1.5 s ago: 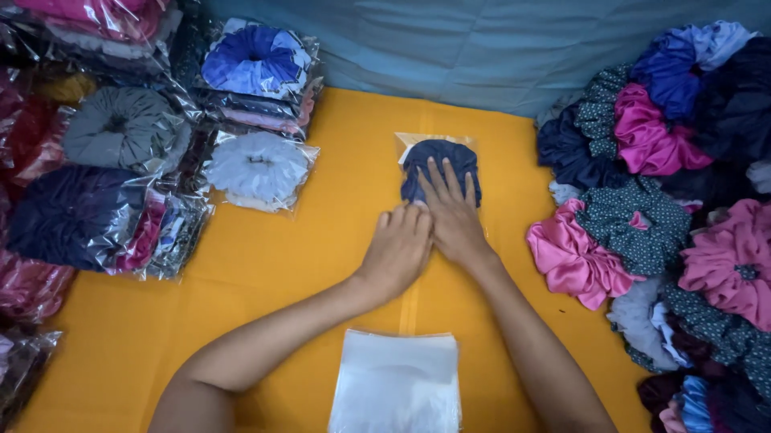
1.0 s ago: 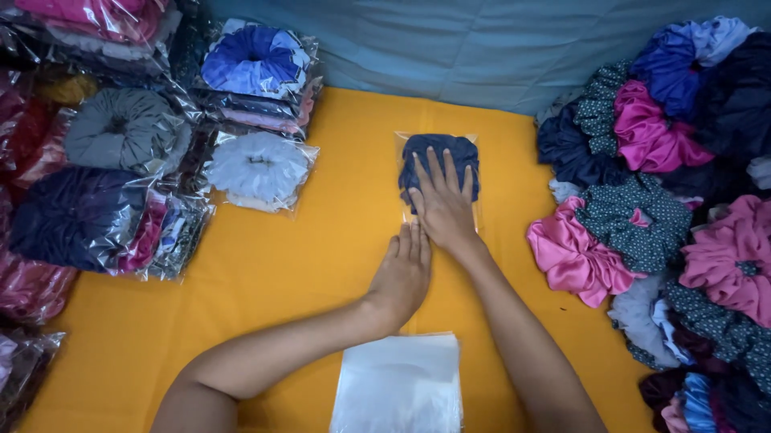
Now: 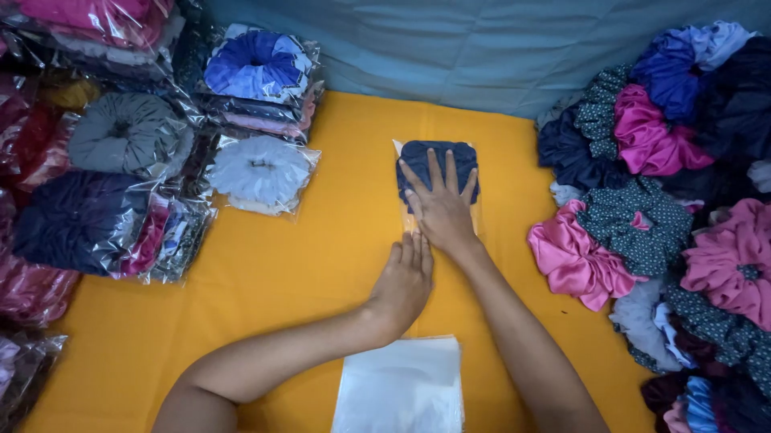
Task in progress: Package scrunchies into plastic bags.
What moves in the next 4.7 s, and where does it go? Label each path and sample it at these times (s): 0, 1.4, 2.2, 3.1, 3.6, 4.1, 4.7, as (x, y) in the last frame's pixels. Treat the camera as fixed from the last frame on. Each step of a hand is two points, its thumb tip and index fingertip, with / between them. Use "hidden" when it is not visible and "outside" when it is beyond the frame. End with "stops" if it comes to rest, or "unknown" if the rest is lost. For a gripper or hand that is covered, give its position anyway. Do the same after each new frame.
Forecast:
navy scrunchie in clear plastic bag: (438, 180) (444, 201) stops
left hand: (432, 279)/(427, 241) (452, 187)/(462, 181) (454, 213)/(475, 195) (453, 226)/(474, 215) (454, 229)/(477, 213) (456, 238)/(479, 219) (458, 238)/(480, 219)
right hand: (410, 194)/(401, 166) (409, 221)/(415, 202) (414, 259)/(430, 234) (450, 267)/(443, 259) (488, 236)/(495, 213) (497, 246)/(481, 238) (487, 244)/(486, 243)

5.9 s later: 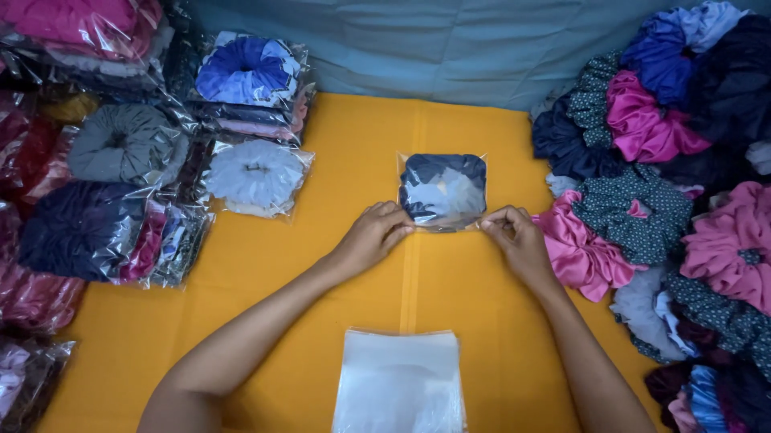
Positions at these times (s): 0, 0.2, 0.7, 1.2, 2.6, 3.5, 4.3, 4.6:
navy scrunchie in clear plastic bag: (442, 191) (443, 194) (443, 193) (446, 193) (431, 213) (437, 217) (429, 217) (430, 216)
left hand: (410, 233)/(408, 231) (410, 228)/(410, 227) (400, 221)/(398, 206) (401, 221)/(412, 213) (398, 181)/(394, 189) (427, 211)/(421, 176) stops
right hand: (482, 230)/(486, 225) (481, 228)/(484, 224) (485, 225)/(486, 226) (486, 226)/(480, 222) (472, 184)/(472, 196) (458, 188)/(466, 192) (436, 217)/(439, 181) (437, 219)/(441, 182)

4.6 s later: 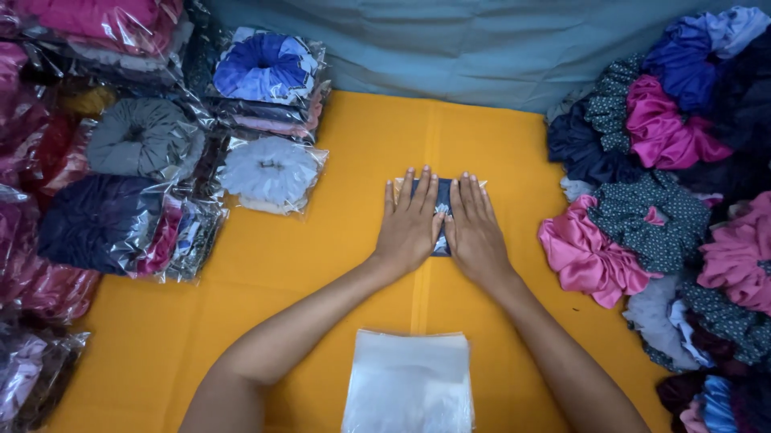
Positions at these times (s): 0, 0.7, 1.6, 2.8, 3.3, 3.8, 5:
navy scrunchie in clear plastic bag: (442, 216) (441, 219) (441, 218) (440, 219) (416, 216) (310, 193) (274, 175)
left hand: (440, 215)/(435, 178) (440, 216)/(436, 179) (441, 216)/(433, 185) (402, 202)/(404, 171) (374, 188)/(369, 166) (260, 154)/(252, 152) (264, 187)/(244, 149)
right hand: (450, 219)/(454, 182) (450, 221)/(453, 186) (449, 221)/(454, 184) (464, 220)/(467, 175) (437, 212)/(443, 173) (327, 188)/(339, 153) (302, 166)/(315, 137)

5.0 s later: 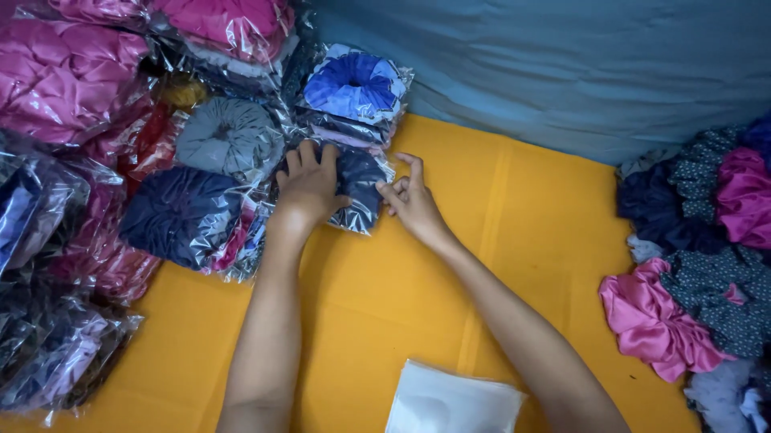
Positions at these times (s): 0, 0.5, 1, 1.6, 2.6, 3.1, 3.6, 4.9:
teal polka-dot scrunchie: (726, 297) (726, 297) (726, 297) (758, 278) (714, 298) (736, 305) (608, 256) (517, 228)
left hand: (346, 200)/(334, 162) (442, 203)/(438, 171) (629, 288)/(646, 267) (691, 284)/(692, 280) (687, 279)/(673, 245) (733, 279)/(730, 257) (621, 206)/(619, 195) (495, 257)/(516, 252)
right hand: (382, 185)/(398, 159) (510, 200)/(522, 166) outside (740, 285)/(745, 294) (722, 296)/outside (745, 312)/outside (630, 264)/(673, 194) (547, 255)/(572, 212)

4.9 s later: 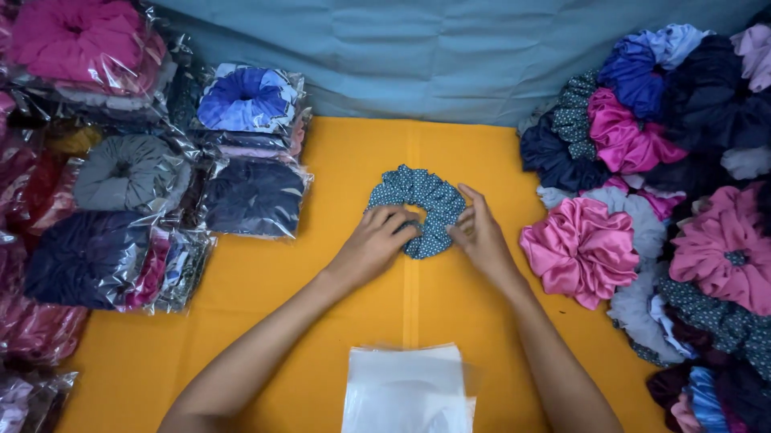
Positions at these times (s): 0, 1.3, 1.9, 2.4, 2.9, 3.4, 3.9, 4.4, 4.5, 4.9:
left hand: (399, 243)/(415, 235) (400, 253)/(402, 247) (400, 253)/(401, 249) (399, 255)/(400, 248) (396, 251)/(400, 246) (395, 246)/(397, 242) (389, 248)/(403, 235) (403, 251)/(403, 245) (398, 253)/(399, 242) (405, 259)/(403, 244)
right hand: (451, 230)/(463, 186) (445, 248)/(442, 242) (439, 244)/(438, 241) (437, 244)/(435, 240) (440, 246)/(439, 242) (439, 244)/(436, 241) (426, 249)/(421, 245) (418, 261)/(415, 241) (432, 254)/(428, 246) (413, 263)/(414, 248)

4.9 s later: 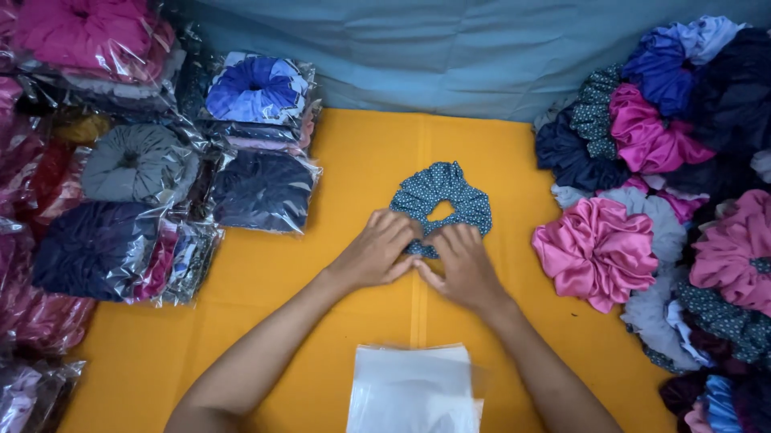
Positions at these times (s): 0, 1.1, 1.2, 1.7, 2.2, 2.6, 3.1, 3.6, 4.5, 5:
left hand: (416, 255)/(414, 241) (418, 244)/(412, 241) (418, 253)/(416, 237) (423, 257)/(415, 253) (411, 253)/(413, 247) (414, 262)/(419, 245) (419, 256)/(428, 244) (418, 248)/(422, 247) (410, 243)/(418, 236) (430, 264)/(423, 239)
right hand: (424, 260)/(426, 244) (454, 256)/(452, 239) (434, 270)/(431, 240) (460, 255)/(455, 246) (453, 266)/(445, 250) (433, 265)/(432, 246) (430, 266)/(437, 252) (460, 252)/(454, 247) (442, 258)/(437, 250) (437, 262)/(442, 246)

